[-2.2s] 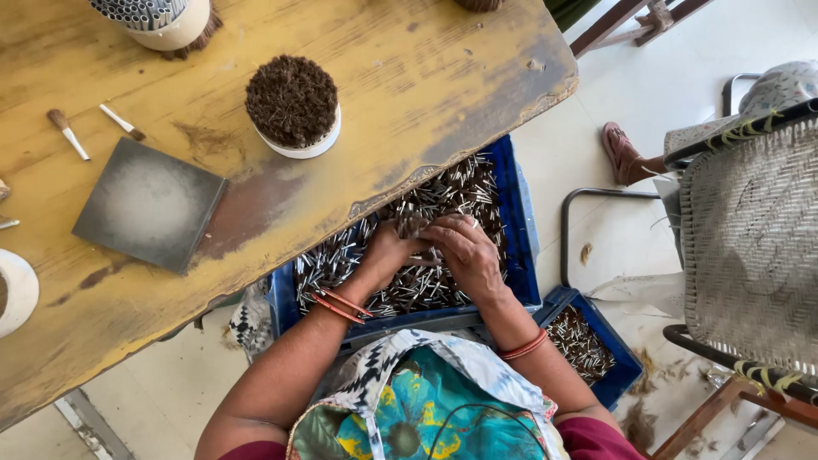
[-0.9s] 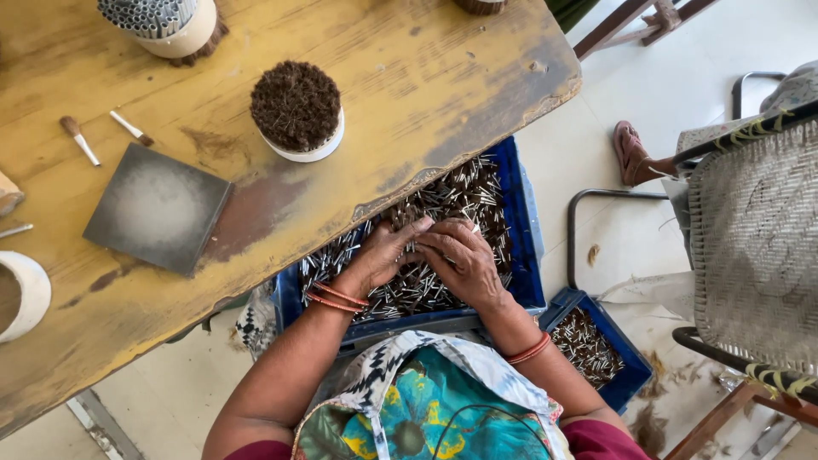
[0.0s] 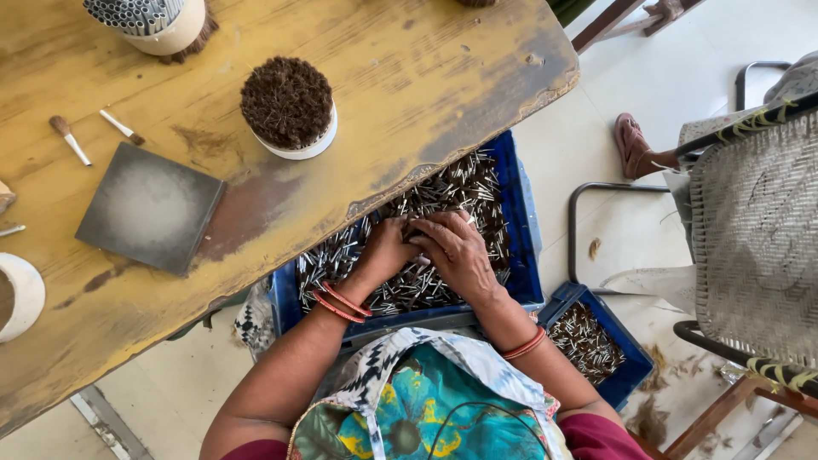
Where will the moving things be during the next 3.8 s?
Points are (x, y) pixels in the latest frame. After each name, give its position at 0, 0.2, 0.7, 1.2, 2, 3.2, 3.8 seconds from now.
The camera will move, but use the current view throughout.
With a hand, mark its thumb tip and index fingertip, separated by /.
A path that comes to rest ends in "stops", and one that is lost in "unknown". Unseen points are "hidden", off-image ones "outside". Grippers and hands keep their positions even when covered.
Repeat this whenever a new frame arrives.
handful of metal-ferruled brush heads: (410, 231) (409, 229) (407, 230) (404, 231) (408, 235) (394, 216) (402, 221)
left hand: (423, 243)/(429, 231) (420, 245)/(422, 238) (429, 247)/(429, 223) (431, 245)/(440, 237) (429, 251)/(425, 243) (416, 218)/(418, 215) (420, 232)/(422, 221)
right hand: (420, 241)/(415, 221) (415, 253)/(410, 241) (395, 272)/(404, 205) (402, 268)/(399, 208) (424, 252)/(410, 242) (433, 235)/(433, 221) (426, 244)/(423, 230)

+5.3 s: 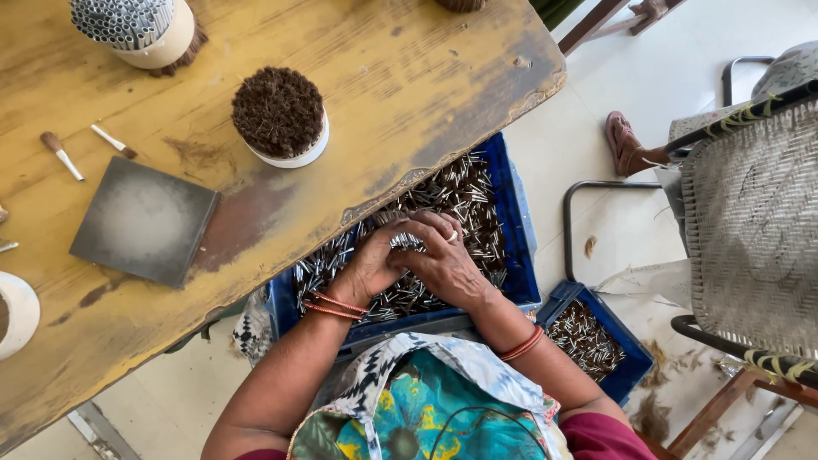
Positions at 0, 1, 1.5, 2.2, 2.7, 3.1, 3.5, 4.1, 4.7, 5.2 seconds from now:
white ring packed with brown brush heads: (280, 118) (280, 118) (280, 118) (280, 118) (291, 107) (316, 106) (299, 121) (313, 126) (311, 126) (303, 126)
handful of metal-ferruled brush heads: (404, 239) (402, 237) (417, 251) (436, 125) (411, 103) stops
left hand: (403, 223)/(411, 218) (423, 245)/(419, 228) (436, 269)/(424, 194) (448, 122)/(428, 109) (340, 161)/(253, 16) (355, 156)/(275, 6) (346, 182)/(297, 29) (349, 175)/(322, 61) (355, 178)/(332, 61) (351, 182)/(311, 41)
right hand: (410, 266)/(396, 262) (401, 269)/(404, 207) (424, 263)/(423, 242) (434, 249)/(434, 239) (423, 255)/(421, 248) (380, 229)/(375, 215) (342, 159)/(318, 149) (352, 166)/(333, 154) (353, 161)/(334, 145) (348, 154)/(321, 132)

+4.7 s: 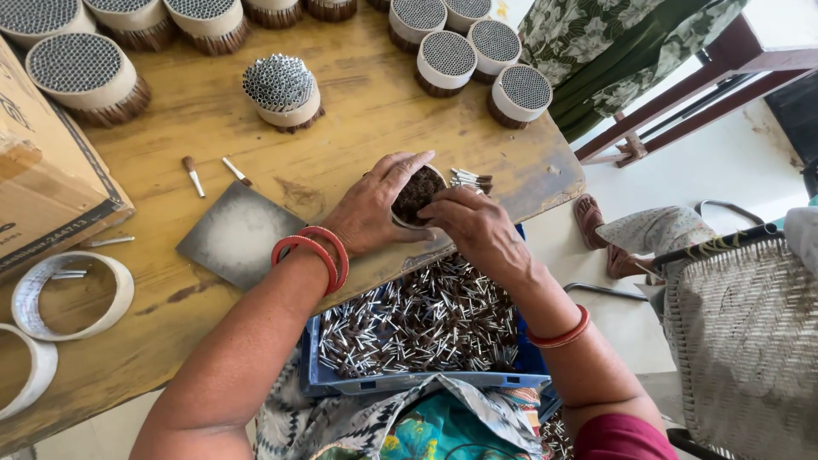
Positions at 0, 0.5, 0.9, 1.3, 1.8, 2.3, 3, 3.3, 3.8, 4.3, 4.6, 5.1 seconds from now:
white ring packed with brown brush heads: (417, 195) (413, 195) (413, 194) (413, 193) (404, 187) (405, 187) (403, 190) (394, 192) (392, 194) (389, 189) (389, 172) (399, 185)
left hand: (429, 238)/(430, 152) (428, 241)/(419, 137) (428, 240)/(411, 132) (431, 237)/(408, 127) (426, 229)/(403, 122) (425, 225)/(382, 121) (423, 230)/(373, 123) (421, 234)/(379, 121) (414, 226)/(359, 123) (416, 224)/(365, 124) (415, 215)/(351, 122) (393, 207)/(377, 152)
right hand: (434, 225)/(423, 211) (434, 218)/(418, 200) (443, 209)/(436, 198) (439, 209)/(433, 193) (392, 256)/(405, 161) (472, 168)/(444, 140) (421, 206)/(446, 132) (391, 250)/(398, 156) (383, 246)/(395, 146) (376, 255)/(384, 159) (449, 170)/(472, 80) (410, 219)/(401, 146)

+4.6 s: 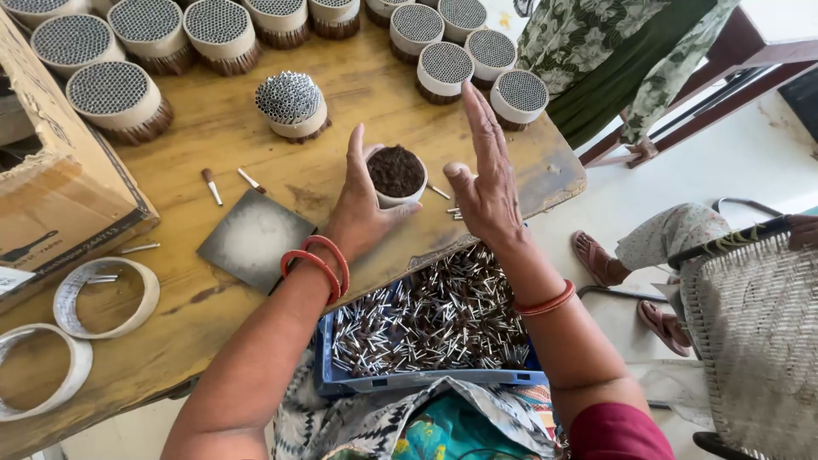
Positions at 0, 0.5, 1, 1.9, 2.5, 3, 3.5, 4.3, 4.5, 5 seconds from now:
white ring packed with brown brush heads: (395, 175) (404, 187) (405, 192) (410, 188) (398, 196) (395, 178) stops
small pinch of brush heads: hidden hidden hidden hidden hidden (473, 216) (463, 222) (428, 194) (416, 191) (419, 192)
left hand: (421, 216)/(357, 128) (399, 209)/(383, 156) (400, 226)/(381, 161) (415, 226)/(419, 158) (431, 231)/(388, 126) (424, 200)/(368, 127) (417, 192)/(367, 125) (430, 223)/(428, 179) (419, 207)/(418, 177) (406, 193)/(409, 184)
right hand: (449, 169)/(471, 84) (416, 220)/(406, 149) (415, 236)/(407, 155) (427, 228)/(401, 194) (386, 233)/(383, 170) (474, 222)/(467, 206) (468, 229)/(466, 214) (441, 195)/(436, 194) (432, 195)/(433, 188) (423, 196)/(421, 187)

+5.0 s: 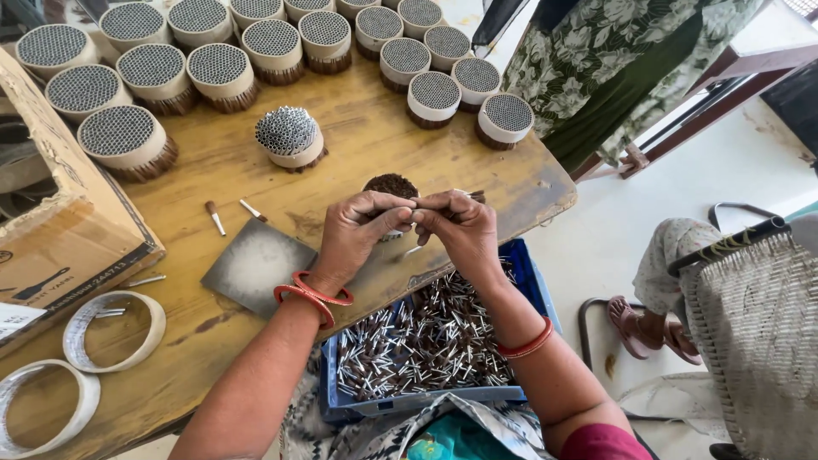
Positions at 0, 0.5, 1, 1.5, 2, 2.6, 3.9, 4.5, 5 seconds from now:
white ring packed with brown brush heads: (390, 195) (390, 204) (397, 212) (396, 212) (397, 211) (395, 212) (380, 203) (385, 205) (382, 217)
small pinch of brush heads: (414, 210) (443, 236) (415, 228) (407, 225) (407, 223) (402, 225) hidden hidden hidden
left hand: (402, 212)/(405, 203) (416, 226)/(369, 159) (413, 250)/(407, 175) (417, 248)/(406, 175) (416, 250)/(397, 162) (418, 252)/(392, 160) (408, 231)/(336, 152) (388, 235)/(368, 174) (370, 239)/(353, 188)
right hand: (418, 214)/(416, 205) (452, 232)/(442, 231) (438, 223)/(410, 222) (422, 230)/(407, 227) (426, 230)/(412, 224) (415, 229)/(405, 227) (385, 244)/(393, 145) (399, 237)/(384, 163) (412, 227)/(406, 180)

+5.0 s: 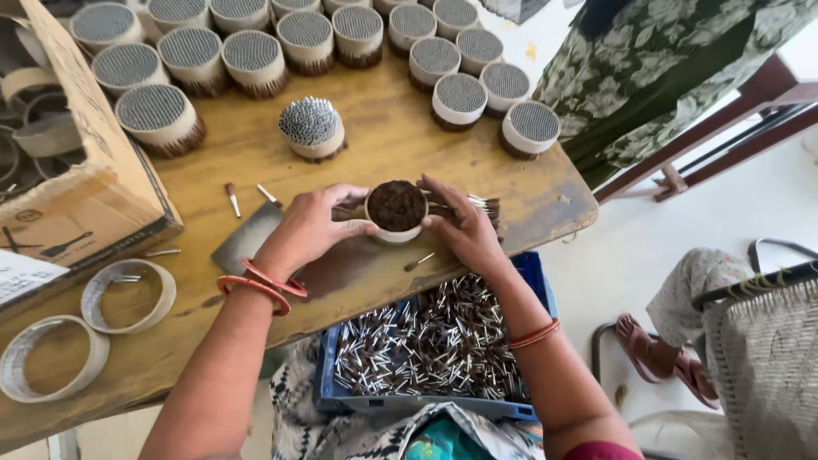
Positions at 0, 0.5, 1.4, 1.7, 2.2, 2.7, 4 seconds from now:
white ring packed with brown brush heads: (396, 210) (383, 202) (371, 213) (378, 203) (365, 209) (361, 205) (371, 194)
left hand: (381, 231)/(370, 177) (364, 225)/(369, 170) (357, 246)/(364, 190) (352, 241)/(368, 168) (349, 236)/(349, 178) (337, 219)/(346, 176) (348, 225)/(332, 178)
right hand: (425, 224)/(425, 176) (398, 238)/(376, 168) (392, 244)/(373, 181) (394, 241)/(378, 167) (385, 241)/(370, 177) (378, 241)/(366, 169) (402, 210)/(393, 163)

